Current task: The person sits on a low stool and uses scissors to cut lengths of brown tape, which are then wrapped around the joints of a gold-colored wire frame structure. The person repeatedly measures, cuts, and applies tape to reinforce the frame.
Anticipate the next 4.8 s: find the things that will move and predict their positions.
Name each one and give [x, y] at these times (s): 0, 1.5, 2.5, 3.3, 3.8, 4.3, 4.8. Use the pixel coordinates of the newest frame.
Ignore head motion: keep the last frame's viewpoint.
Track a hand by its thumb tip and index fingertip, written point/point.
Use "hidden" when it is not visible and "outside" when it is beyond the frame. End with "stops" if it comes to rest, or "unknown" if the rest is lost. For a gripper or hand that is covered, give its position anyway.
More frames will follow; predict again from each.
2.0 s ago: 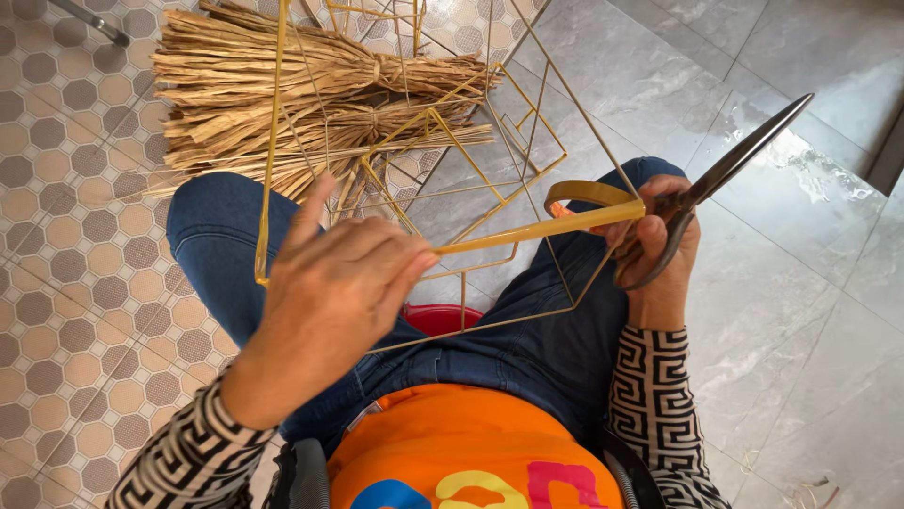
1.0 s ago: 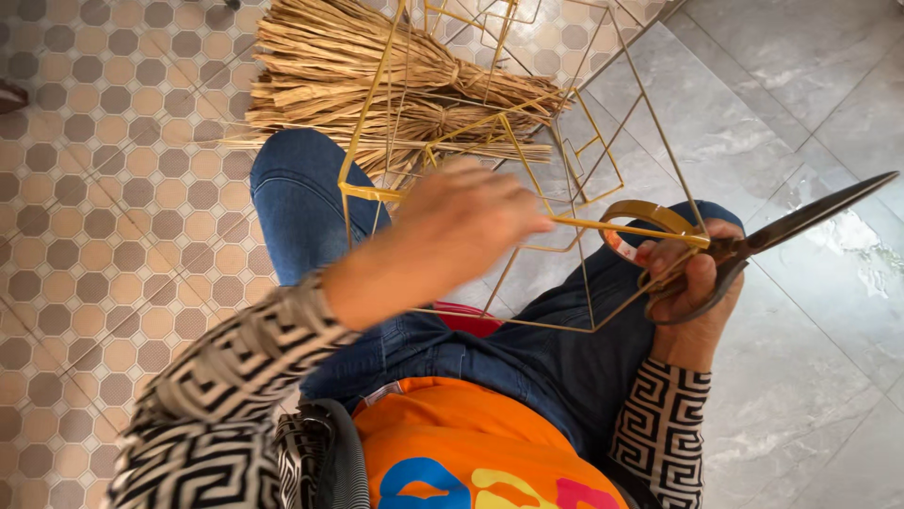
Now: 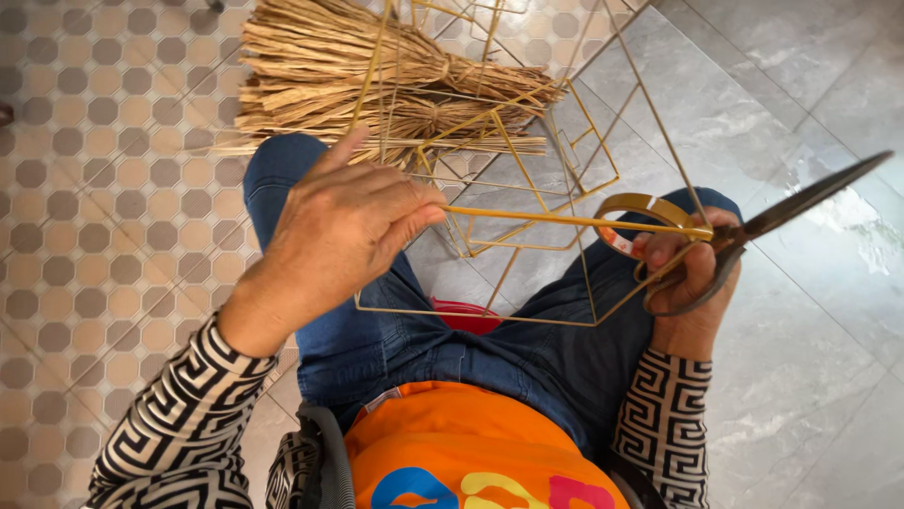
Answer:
large gold wire frame: [523, 163] [404, 245] [503, 170] [514, 181] [512, 173] stops
large metal scissors: [746, 233] [710, 118] [570, 136] outside [850, 174] [830, 171] [825, 167]
roll of brown tape: [643, 226] [634, 184] [512, 185] [832, 212] [785, 206] [762, 207] [741, 211]
left hand: [445, 219]/[439, 196] [552, 214]/[516, 215] [353, 165]/[349, 153] [325, 174]/[319, 169] [317, 168]/[314, 167] [320, 161]/[322, 154] [378, 170]/[370, 166]
right hand: [706, 249]/[699, 222] [661, 199]/[645, 128] [525, 184]/[545, 145] [839, 205]/[890, 193] [786, 183]/[828, 179] [770, 179]/[808, 170] [766, 185]/[789, 179]

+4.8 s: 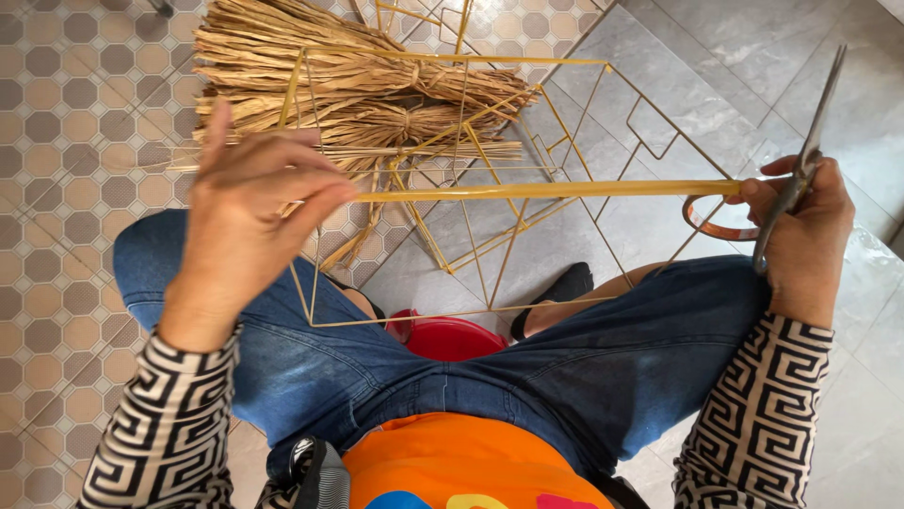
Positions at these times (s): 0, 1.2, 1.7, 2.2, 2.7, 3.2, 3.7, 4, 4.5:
large gold wire frame: [487, 184] [468, 182] [459, 177] [462, 171] [477, 176] [482, 179] [475, 170] [469, 175] [454, 163]
large metal scissors: [805, 167] [786, 169] [774, 160] [770, 166] [776, 164] [773, 164] [766, 165] [760, 163] [804, 169]
roll of brown tape: [723, 212] [712, 209] [709, 206] [705, 203] [707, 201] [708, 202] [705, 199] [701, 198] [720, 192]
left hand: [349, 195]/[340, 192] [481, 192]/[486, 180] [685, 185]/[669, 189] [644, 189]/[608, 188] [414, 190]/[391, 186] [406, 193]/[393, 194] [528, 177]/[524, 173] [653, 180]/[631, 180] [740, 187]/[696, 184]
right hand: [748, 186]/[770, 179] [737, 180]/[753, 170] [724, 176]/[738, 168] [724, 174]/[737, 166] [729, 171]/[739, 163] [726, 171]/[736, 165] [720, 168]/[731, 161] [715, 170]/[725, 161] [744, 184]/[753, 167]

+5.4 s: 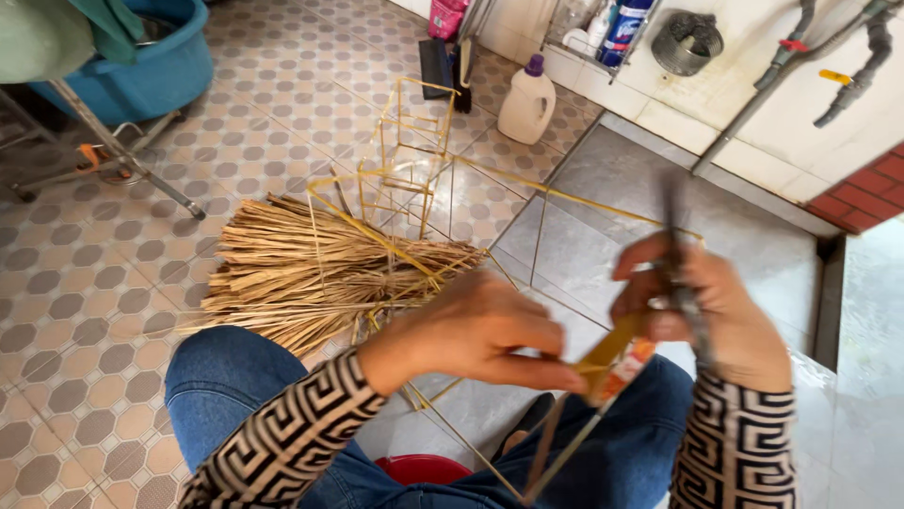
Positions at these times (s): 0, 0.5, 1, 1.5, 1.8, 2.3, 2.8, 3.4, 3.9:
large gold wire frame: [494, 304] [461, 339] [430, 320] [427, 329] [426, 334] [431, 334] stops
large metal scissors: [678, 276] [399, 341] [488, 317] [750, 318] [706, 287] [725, 299] [743, 330] [698, 295] [631, 310]
roll of brown tape: [619, 361] [386, 399] [448, 378] [666, 325] [638, 318] [645, 323] [659, 328] [620, 322] [553, 332]
left hand: [571, 390]/[529, 364] [336, 397]/[334, 384] [327, 407]/[327, 385] [311, 424]/[303, 410] [302, 424]/[296, 411] [300, 425]/[289, 405] [304, 437]/[302, 412] [304, 431]/[309, 400] [379, 393]/[369, 389]
right hand: [641, 325]/[622, 275] [393, 402]/[407, 340] [454, 381]/[451, 327] [679, 327]/[711, 297] [636, 315]/[665, 289] [650, 321]/[682, 293] [667, 332]/[711, 308] [632, 316]/[657, 295] [596, 324]/[601, 310]

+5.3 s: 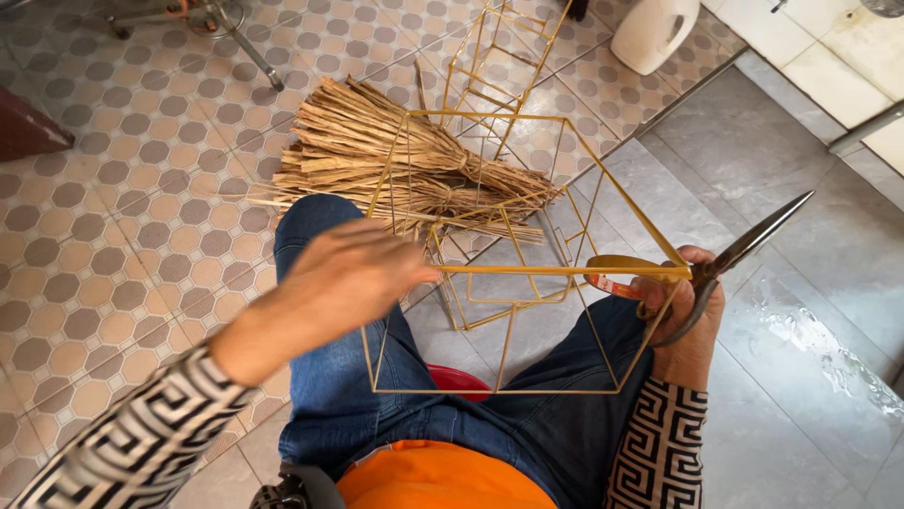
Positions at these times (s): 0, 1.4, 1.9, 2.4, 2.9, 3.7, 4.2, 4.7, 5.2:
large gold wire frame: [516, 254] [491, 250] [507, 247] [533, 248] [526, 237] [526, 236] [524, 236] [523, 235] [517, 244]
large metal scissors: [718, 266] [695, 274] [695, 281] [511, 191] [579, 77] [882, 238] [844, 276] [742, 262] [685, 268]
roll of brown tape: [624, 277] [639, 294] [638, 268] [496, 220] [517, 174] [799, 241] [743, 277] [647, 260] [609, 264]
left hand: [433, 282]/[394, 278] [665, 276]/[672, 269] [642, 220]/[636, 228] [434, 197]/[440, 234] [447, 222]/[423, 216] [426, 235]/[421, 224] [420, 236]/[413, 225] [428, 224]/[421, 207] [585, 268]/[625, 233]
right hand: [681, 279]/[682, 254] [663, 278]/[661, 261] [636, 279]/[661, 263] [503, 239]/[531, 181] [512, 151]/[533, 101] [770, 245]/[836, 163] [744, 271]/[787, 245] [676, 262]/[694, 236] [644, 269]/[645, 247]

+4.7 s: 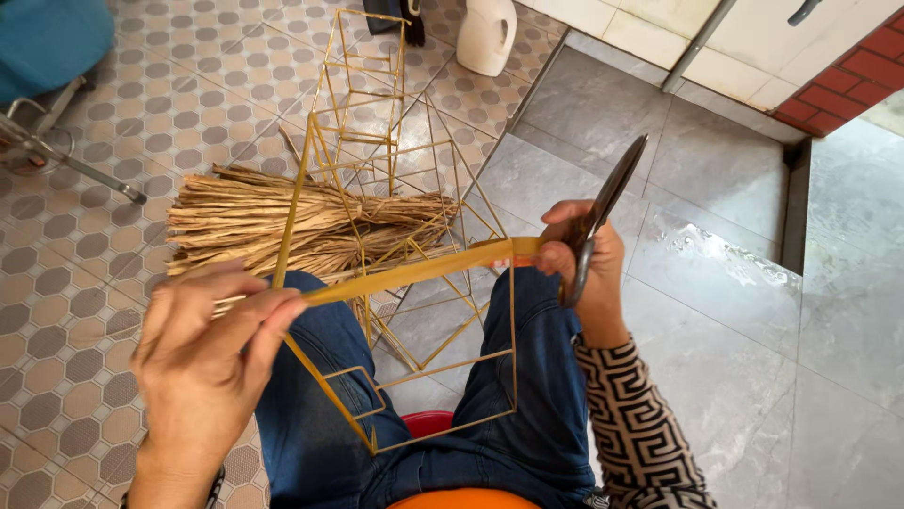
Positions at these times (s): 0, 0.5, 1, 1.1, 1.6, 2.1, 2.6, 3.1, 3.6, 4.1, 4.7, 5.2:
large gold wire frame: [395, 276] [402, 282] [397, 281] [394, 278] [394, 281] [373, 290] [362, 286] [372, 268] [383, 229] [420, 260] [417, 273] [421, 271]
large metal scissors: [593, 226] [556, 247] [553, 251] [550, 250] [550, 246] [541, 263] [533, 258] [538, 289] [479, 245] [362, 266] [379, 273] [330, 175]
roll of brown tape: [523, 252] [495, 267] [470, 272] [467, 272] [473, 269] [462, 283] [455, 285] [476, 276] [441, 239] [370, 254] [351, 296] [315, 242]
left hand: [300, 301]/[283, 288] [466, 282]/[484, 241] [415, 279]/[386, 279] [362, 295]/[355, 282] [446, 264]/[429, 263] [436, 257]/[427, 250] [244, 333]/[241, 310] [457, 220]/[434, 208] [327, 199]/[351, 240] [255, 300]/[285, 324] [295, 313]/[284, 315] [308, 309]/[282, 312]
right hand: [544, 246]/[552, 217] [523, 261]/[519, 240] [523, 269]/[512, 247] [517, 268]/[506, 246] [519, 258]/[509, 243] [511, 274]/[503, 258] [500, 272]/[492, 258] [504, 289]/[509, 272] [452, 265]/[477, 218] [416, 273]/[379, 236] [385, 299]/[384, 260] [316, 242]/[308, 197]

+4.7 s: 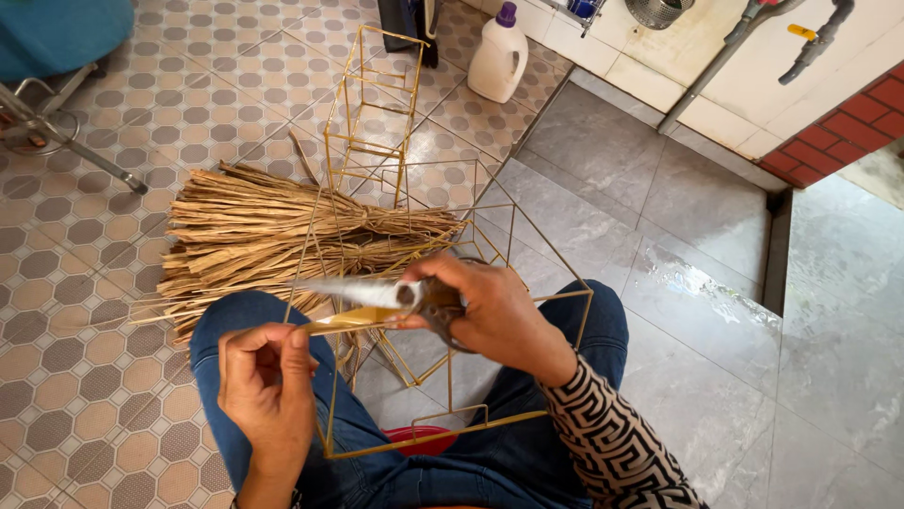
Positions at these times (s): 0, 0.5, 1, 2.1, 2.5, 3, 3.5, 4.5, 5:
large metal scissors: [403, 296] [377, 184] [544, 257] [641, 277] [643, 292] [620, 293] [602, 290] [617, 286] [617, 290]
roll of brown tape: [370, 320] [352, 259] [502, 288] [603, 292] [569, 293] [549, 292] [538, 293] [543, 304] [544, 308]
left hand: [301, 333]/[288, 335] [315, 329]/[287, 331] [298, 342]/[286, 342] [305, 344]/[298, 340] [331, 338]/[321, 324] [445, 319]/[441, 307] [356, 334]/[370, 300] [664, 417]/[693, 374] unknown
right hand: [408, 325]/[410, 282] [354, 259]/[348, 207] [524, 306]/[516, 249] [604, 295]/[625, 264] [595, 300]/[610, 277] [585, 300]/[588, 278] [570, 297]/[572, 277] [586, 296]/[583, 280] [588, 297]/[582, 279]

